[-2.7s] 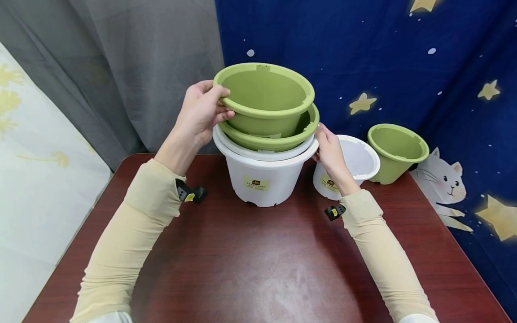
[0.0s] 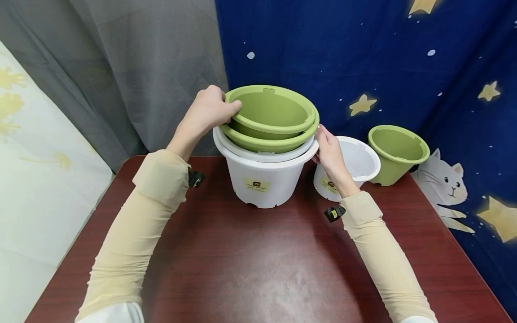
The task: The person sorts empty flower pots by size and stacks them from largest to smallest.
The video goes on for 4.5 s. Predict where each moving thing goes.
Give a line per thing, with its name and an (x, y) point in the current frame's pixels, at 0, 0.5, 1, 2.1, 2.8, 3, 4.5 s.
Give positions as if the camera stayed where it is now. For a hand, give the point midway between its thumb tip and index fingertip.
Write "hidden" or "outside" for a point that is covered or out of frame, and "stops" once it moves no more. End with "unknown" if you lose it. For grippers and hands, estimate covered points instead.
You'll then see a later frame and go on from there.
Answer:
left hand: (224, 111) (223, 113) (221, 114) (222, 106) (217, 105) (212, 106) (203, 128)
right hand: (310, 131) (310, 129) (310, 128) (310, 130) (320, 128) (325, 127) (361, 143)

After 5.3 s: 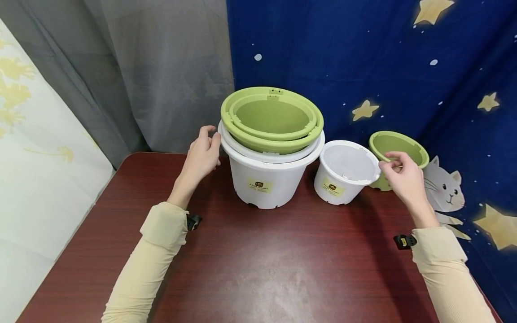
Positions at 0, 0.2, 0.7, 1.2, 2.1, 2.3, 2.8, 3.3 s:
small white flower pot: (345, 171) (345, 171) (345, 171) (346, 171) (347, 169) (349, 166) (354, 163) (361, 153)
right hand: (380, 158) (382, 160) (378, 165) (371, 166) (374, 168) (377, 166) (384, 161) (397, 148)

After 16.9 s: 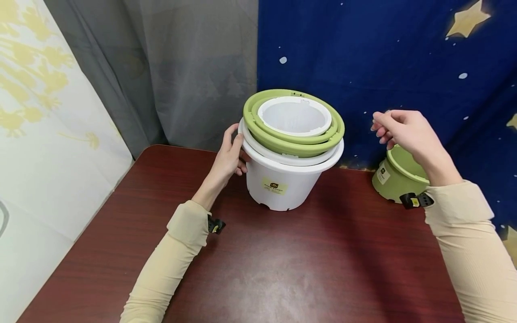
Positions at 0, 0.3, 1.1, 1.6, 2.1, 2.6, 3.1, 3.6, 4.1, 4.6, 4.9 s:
right hand: (370, 122) (382, 125) (416, 136) (429, 142) (436, 149) (438, 160) (436, 166) (437, 164) (443, 165) (438, 172) (438, 172)

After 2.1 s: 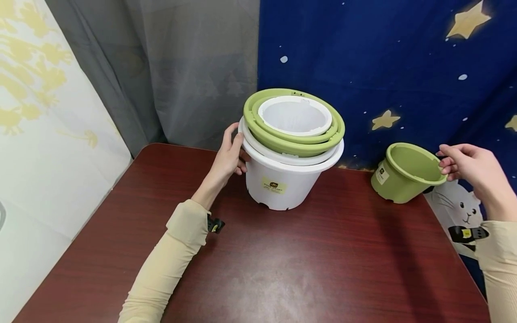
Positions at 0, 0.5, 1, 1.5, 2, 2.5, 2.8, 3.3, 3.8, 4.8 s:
right hand: (435, 149) (437, 160) (435, 167) (436, 165) (442, 166) (437, 172) (437, 173) (433, 176) (430, 182) (432, 172)

